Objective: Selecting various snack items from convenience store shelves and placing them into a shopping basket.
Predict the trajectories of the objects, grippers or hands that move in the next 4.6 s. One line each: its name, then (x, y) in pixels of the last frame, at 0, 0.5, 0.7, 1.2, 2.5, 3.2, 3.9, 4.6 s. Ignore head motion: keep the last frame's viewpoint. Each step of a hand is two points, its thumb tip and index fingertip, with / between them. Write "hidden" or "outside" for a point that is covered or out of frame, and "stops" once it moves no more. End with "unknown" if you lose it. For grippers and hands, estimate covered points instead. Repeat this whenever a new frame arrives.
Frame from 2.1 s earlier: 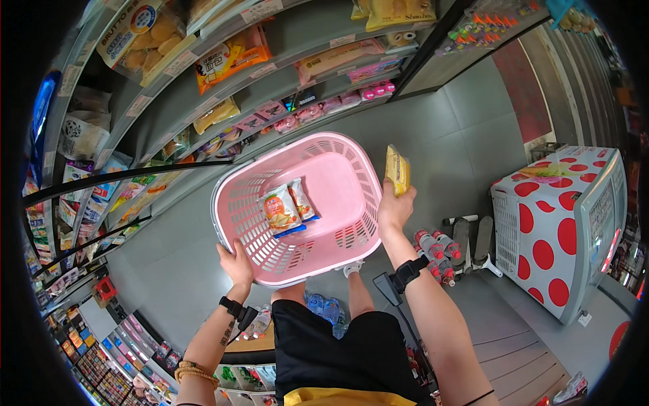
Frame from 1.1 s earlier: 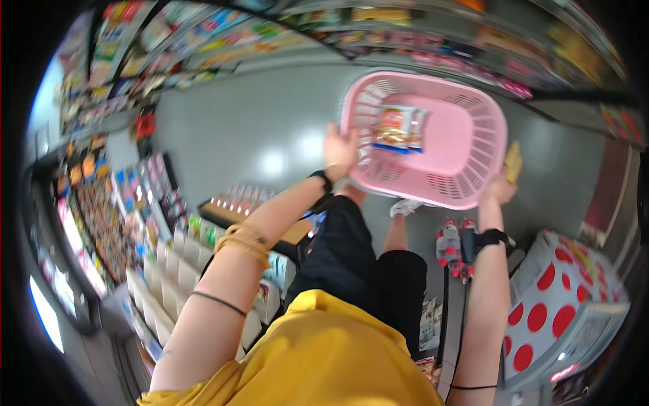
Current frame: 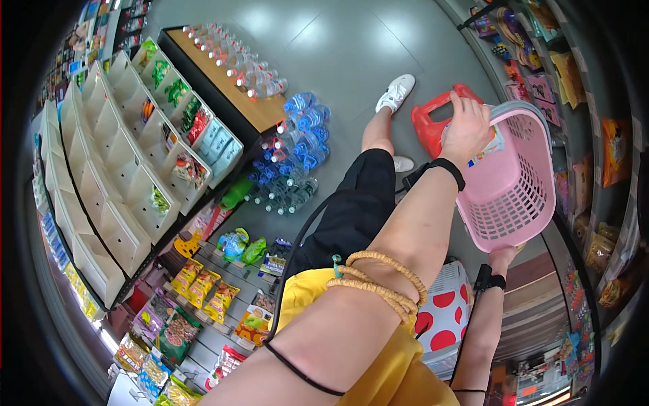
pink plastic shopping basket: (507, 178) (508, 179) (508, 176) (505, 175) (494, 167) (493, 170) (498, 177) (503, 180)
yellow cake packet: hidden hidden hidden hidden (515, 239) (515, 240) (514, 241) (571, 198)
left hand: (487, 127)/(476, 106) (480, 119)/(472, 106) (477, 115)/(473, 103) (477, 115)/(471, 101) (473, 119)/(464, 100) (471, 130)/(465, 103) (467, 119)/(457, 103) (464, 135)/(466, 112)
right hand: (519, 235)/(516, 226) (502, 188)/(498, 182) (517, 227)/(512, 219) (518, 235)/(515, 225) (510, 234)/(504, 229) (509, 234)/(509, 249) (508, 238)/(511, 254) (565, 208)/(577, 208)

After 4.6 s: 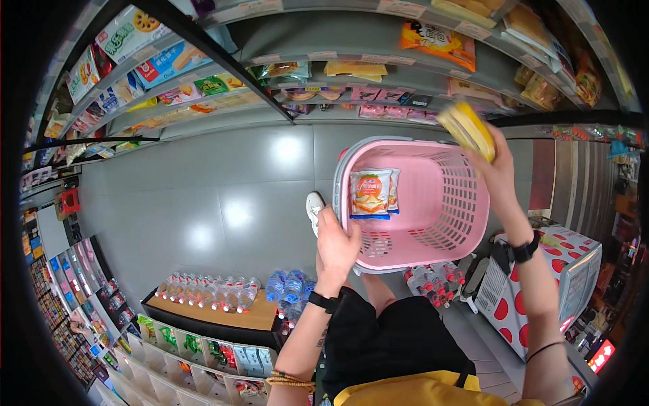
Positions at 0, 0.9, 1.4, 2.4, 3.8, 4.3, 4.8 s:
yellow cake packet: (467, 131) (363, 33) stops
white and blue bread packets: (373, 193) (373, 193) (373, 193) (383, 193) (436, 243) (422, 324) (442, 329)
left hand: (351, 223)/(334, 208) (357, 223)/(342, 210) (354, 221)/(342, 212) (357, 222)/(345, 217) (367, 255)/(334, 225) (412, 320)/(403, 291) (433, 318)/(424, 296)
right hand: (471, 150)/(482, 126) (379, 44)/(378, 16) (378, 46)/(373, 15) (376, 208)/(402, 191) (433, 268)/(432, 228) (425, 346)/(422, 296) (446, 346)/(442, 296)

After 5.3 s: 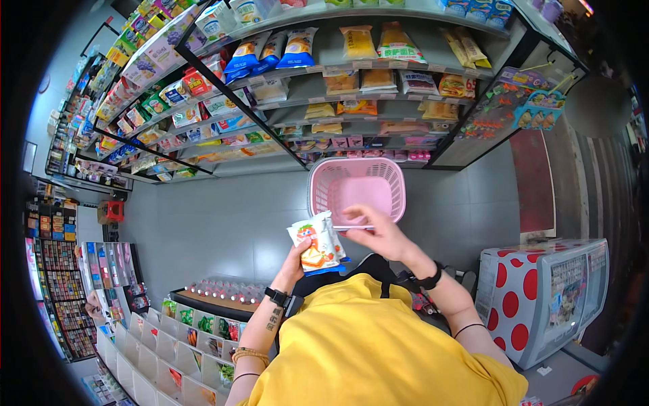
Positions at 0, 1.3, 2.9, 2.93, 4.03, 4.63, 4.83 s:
white and blue bread packets: (317, 244) (286, 249) (276, 238) (278, 232) (285, 123) (300, 120) (308, 115)
left hand: (310, 240)/(319, 236) (285, 245)/(291, 239) (260, 243)/(282, 246) (260, 244)/(280, 247) (301, 326)/(303, 330) (293, 322)/(296, 325) (292, 317)/(294, 321)
right hand: (350, 240)/(347, 212) (305, 269)/(307, 230) (294, 237)/(297, 234) (296, 230)/(298, 228) (294, 113)/(295, 117) (310, 108)/(312, 109) (315, 105)/(325, 102)

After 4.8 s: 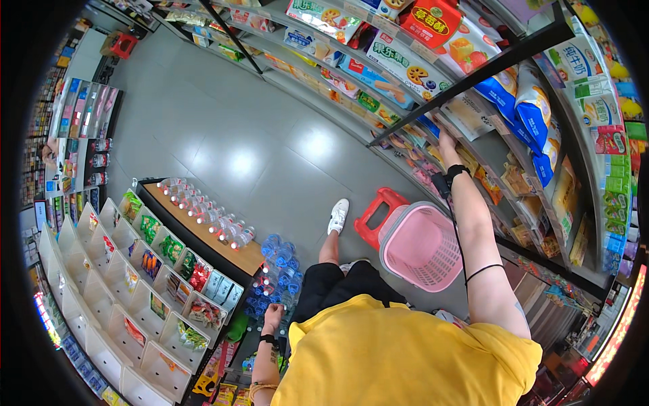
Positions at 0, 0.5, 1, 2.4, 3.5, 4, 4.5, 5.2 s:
left hand: (282, 306)/(281, 309) (289, 286)/(284, 287) (308, 266)/(301, 261) (274, 268)/(271, 269) unknown
right hand: (440, 122)/(447, 124) (412, 222)/(414, 216) (412, 292)/(415, 287) (401, 294)/(402, 292) (391, 286)/(394, 283) (394, 305)/(396, 303) (395, 302)/(397, 300) (398, 297)/(399, 296)

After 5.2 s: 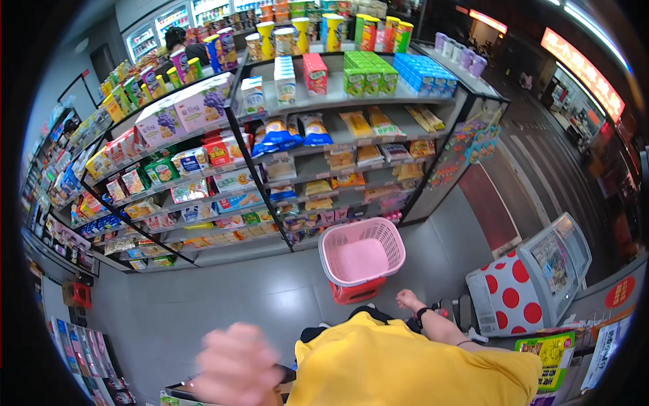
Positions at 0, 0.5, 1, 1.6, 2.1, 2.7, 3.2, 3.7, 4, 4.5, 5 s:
left hand: outside/(263, 399) (333, 319)/(333, 310) (276, 309)/(274, 305) unknown
right hand: (395, 298)/(396, 298) (399, 317)/(400, 318) (391, 302)/(391, 300) (389, 297)/(390, 296) (397, 303)/(398, 303) (395, 303)/(396, 302) (395, 304)/(396, 303) (394, 304)/(395, 303) (394, 304)/(394, 304) (399, 311)/(400, 310) (397, 310)/(398, 309)

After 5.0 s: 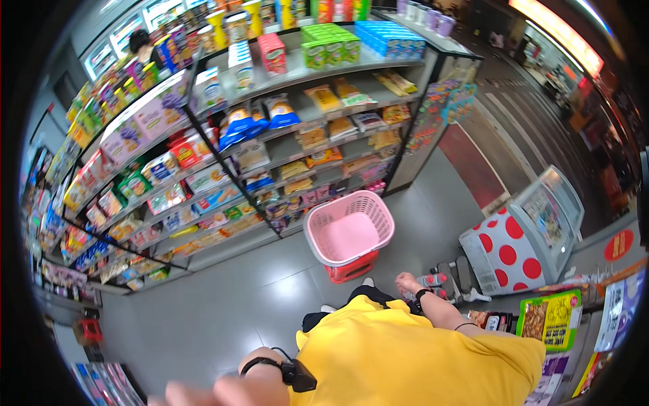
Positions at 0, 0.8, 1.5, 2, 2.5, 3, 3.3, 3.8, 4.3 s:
right hand: (395, 280)/(396, 279) (398, 279)/(399, 278) (400, 287)/(401, 289) (393, 278)/(393, 278) (398, 279)/(397, 278) (399, 282)/(400, 280) (392, 277)/(393, 276) (348, 255)/(349, 252) (312, 249)/(319, 245)

